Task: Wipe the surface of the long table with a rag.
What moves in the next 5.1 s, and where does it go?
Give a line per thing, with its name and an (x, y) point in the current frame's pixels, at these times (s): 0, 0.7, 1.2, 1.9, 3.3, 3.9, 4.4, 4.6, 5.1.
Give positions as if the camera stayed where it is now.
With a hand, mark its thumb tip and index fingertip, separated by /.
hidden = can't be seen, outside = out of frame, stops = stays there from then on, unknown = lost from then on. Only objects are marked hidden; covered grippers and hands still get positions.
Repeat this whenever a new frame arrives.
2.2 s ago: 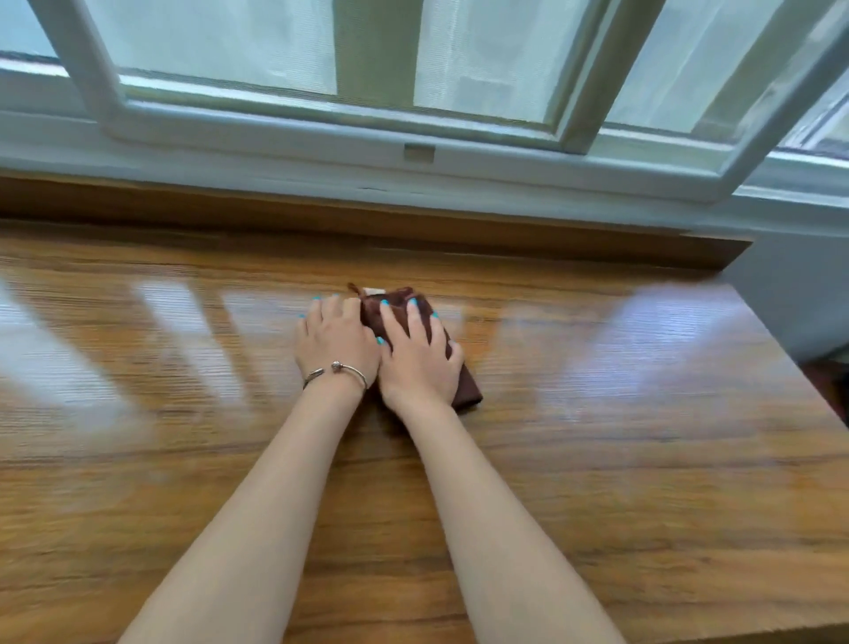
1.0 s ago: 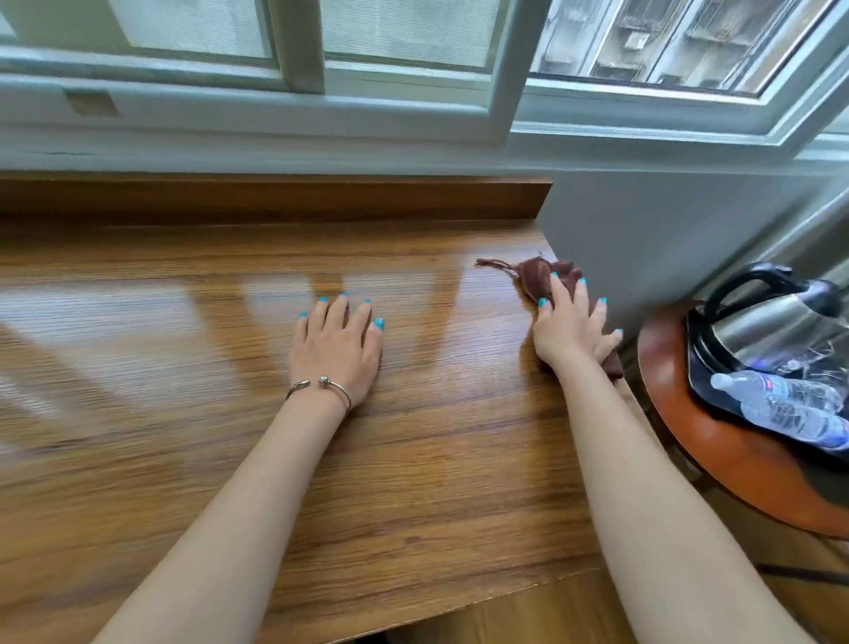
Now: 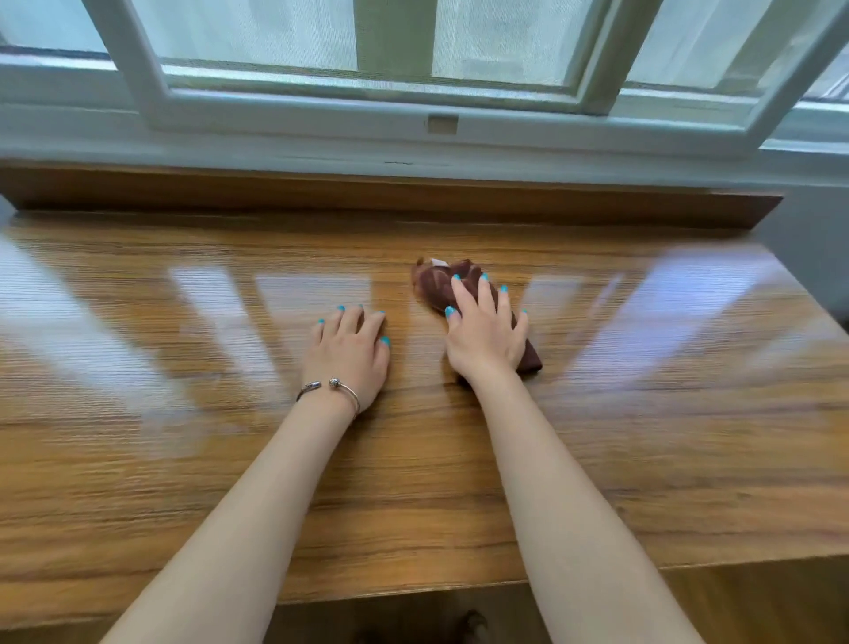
brown rag: (472, 311) (612, 325) (165, 304) (106, 290) (202, 328) (254, 421) (340, 511) (364, 432) (405, 437)
left hand: (383, 335)/(380, 310) (369, 330)/(365, 292) (63, 346)/(73, 306) outside (70, 412)/(86, 373) (171, 398)/(178, 338) (205, 438)/(205, 387) (271, 413)/(269, 371) (305, 361)/(310, 330)
right hand: (456, 306)/(458, 277) (582, 306)/(600, 291) (121, 300)/(141, 265) (72, 291)/(85, 262) (183, 336)/(161, 314) (241, 432)/(209, 408) (321, 562)/(303, 520) (354, 461)/(332, 435) (383, 470)/(360, 433)

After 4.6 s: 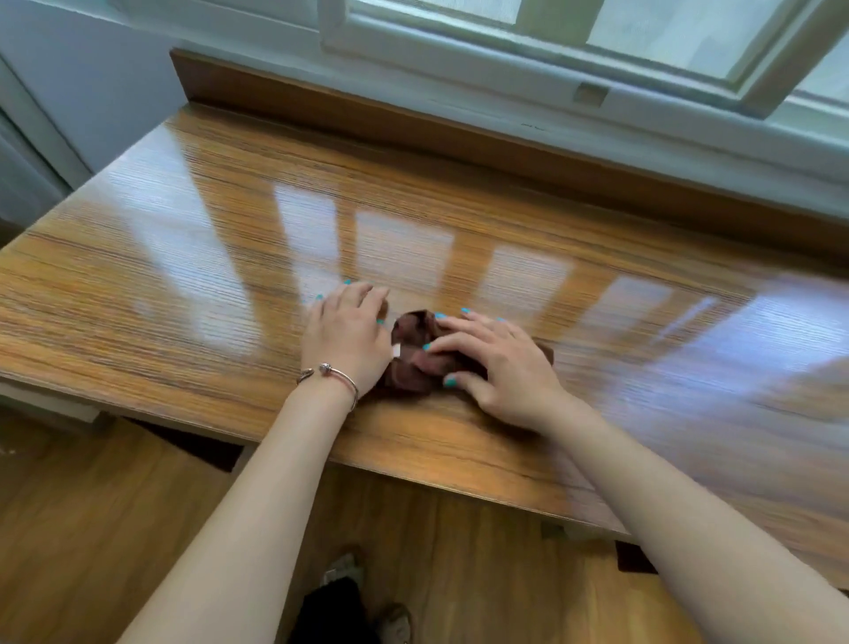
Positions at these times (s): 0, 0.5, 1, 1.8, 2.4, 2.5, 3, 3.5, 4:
brown rag: (458, 356) (499, 368) (565, 264) (640, 310) (653, 323) (646, 310) (738, 393) (782, 434) (779, 350)
left hand: (378, 319)/(382, 284) (412, 285)/(420, 261) (484, 307)/(478, 283) (548, 409)/(514, 380) (551, 408)/(524, 380) (550, 405)/(526, 378) (640, 401)/(619, 369) (669, 421)/(643, 396) (687, 426)/(646, 393)
right hand: (445, 378)/(427, 352) (475, 388)/(455, 356) (546, 261)/(537, 241) (620, 306)/(611, 284) (637, 323)/(623, 298) (629, 306)/(617, 285) (735, 404)/(697, 373) (771, 449)/(733, 413) (769, 353)/(751, 325)

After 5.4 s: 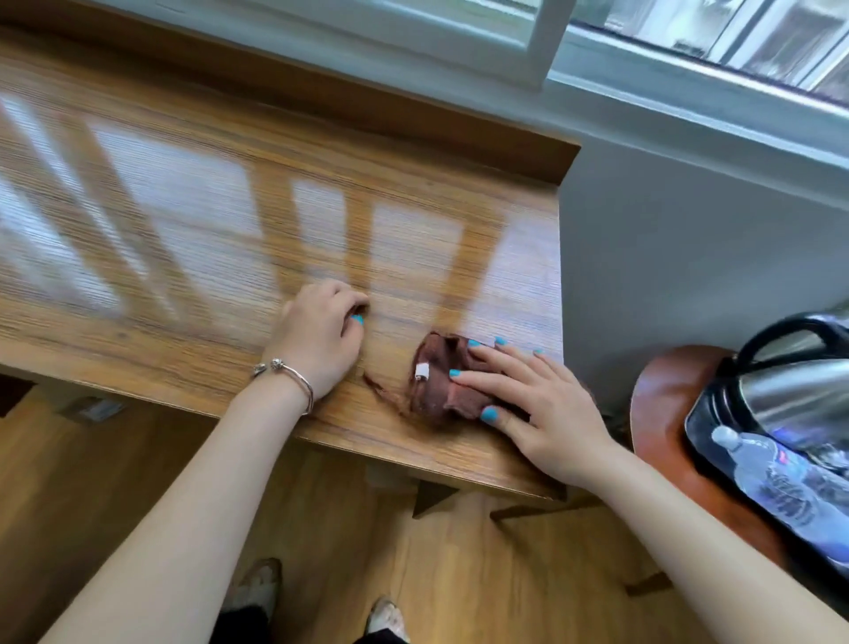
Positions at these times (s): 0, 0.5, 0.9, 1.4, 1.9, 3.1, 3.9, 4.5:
brown rag: (484, 385) (525, 224) (500, 404) (195, 339) outside (51, 74) (11, 47) (78, 26)
left hand: (355, 318)/(364, 306) (367, 322)/(376, 305) (340, 319)/(377, 310) (218, 270)/(260, 255) outside (52, 100)/(56, 62) (61, 106)/(68, 73) (103, 79)/(122, 56)
right hand: (484, 404)/(457, 364) (508, 222)/(509, 204) (481, 387)/(499, 349) (186, 315)/(229, 278) outside (123, 130)/(136, 69) (121, 145)/(124, 95) (176, 105)/(183, 69)

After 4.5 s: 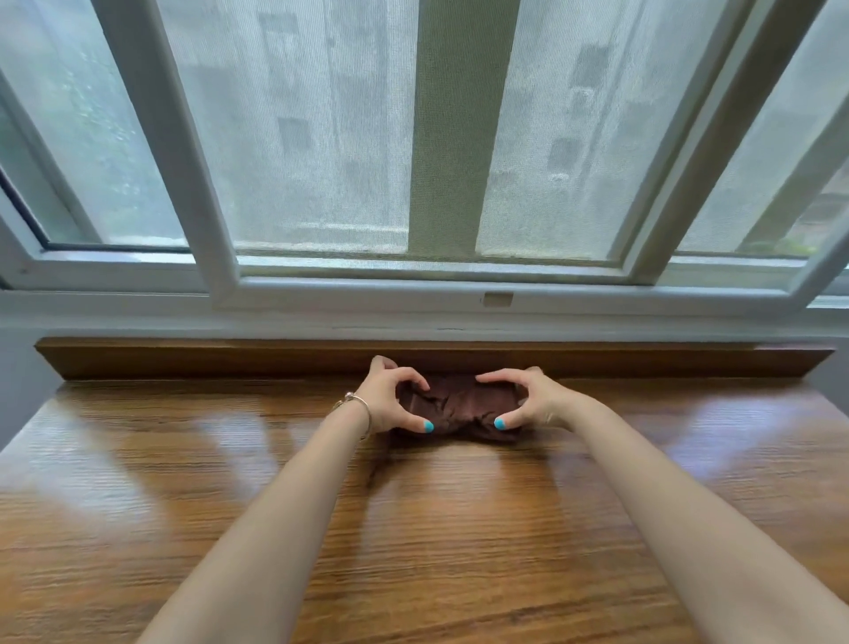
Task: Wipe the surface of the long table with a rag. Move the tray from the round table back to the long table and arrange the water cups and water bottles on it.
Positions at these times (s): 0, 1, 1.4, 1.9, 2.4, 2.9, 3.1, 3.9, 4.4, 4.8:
brown rag: (458, 405) (452, 415) (460, 423) stops
left hand: (433, 426)/(429, 391) (422, 417)/(412, 385) (488, 384)/(471, 341) (848, 534)/(830, 498) outside outside outside outside outside outside
right hand: (494, 425)/(476, 381) (484, 419)/(487, 386) (500, 402)/(511, 352) outside outside outside outside outside outside outside

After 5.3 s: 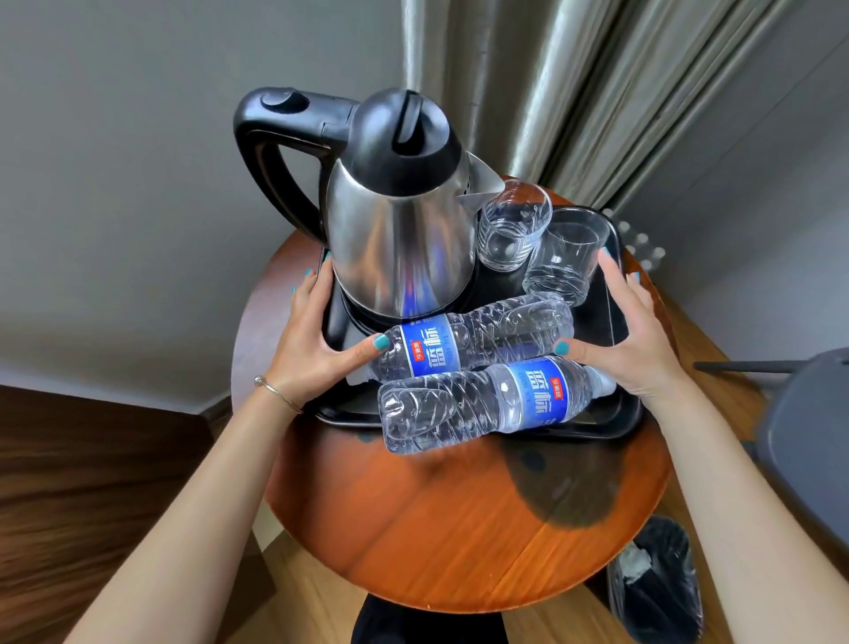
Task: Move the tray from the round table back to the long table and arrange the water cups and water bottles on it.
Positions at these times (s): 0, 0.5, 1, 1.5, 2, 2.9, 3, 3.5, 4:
black tray with kettle, glasses and bottles: (475, 329) (463, 323) (414, 272) outside hidden hidden hidden hidden hidden
left hand: (383, 336)/(332, 252) (360, 328)/(306, 241) (211, 283)/(96, 143) unknown
right hand: (549, 348)/(599, 250) (551, 335)/(592, 228) (564, 240)/(598, 46) outside unknown

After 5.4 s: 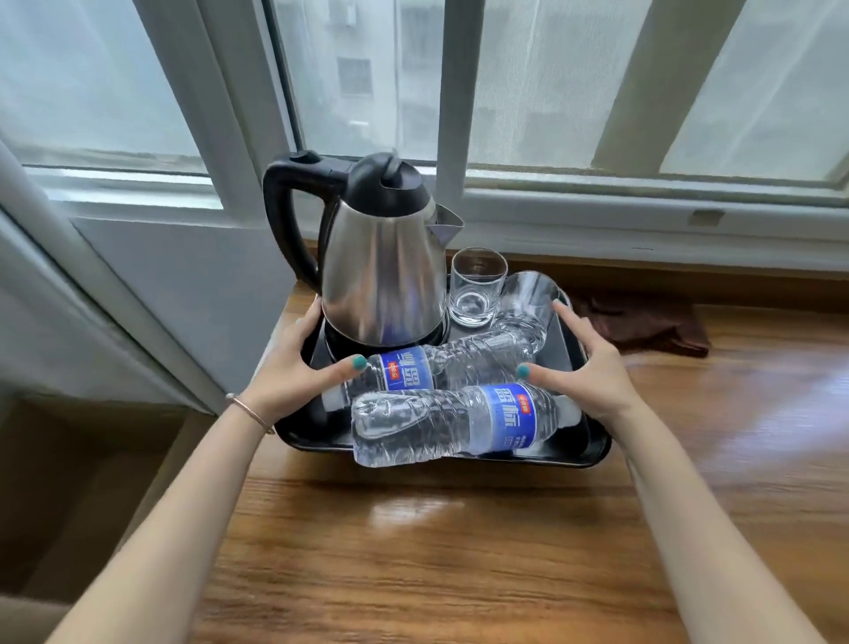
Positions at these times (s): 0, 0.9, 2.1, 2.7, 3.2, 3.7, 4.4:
black tray with kettle, glasses and bottles: (443, 372) (389, 351) (395, 355) stops
left hand: (365, 360)/(332, 287) (313, 347)/(284, 284) (321, 349)/(298, 287) (319, 351)/(301, 299) (320, 349)/(299, 298) (319, 349)/(298, 295) (402, 325)/(395, 248)
right hand: (519, 372)/(550, 300) (450, 355)/(494, 295) (450, 357)/(487, 301) (457, 356)/(488, 302) (457, 357)/(489, 303) (456, 359)/(492, 306) (461, 339)/(499, 281)

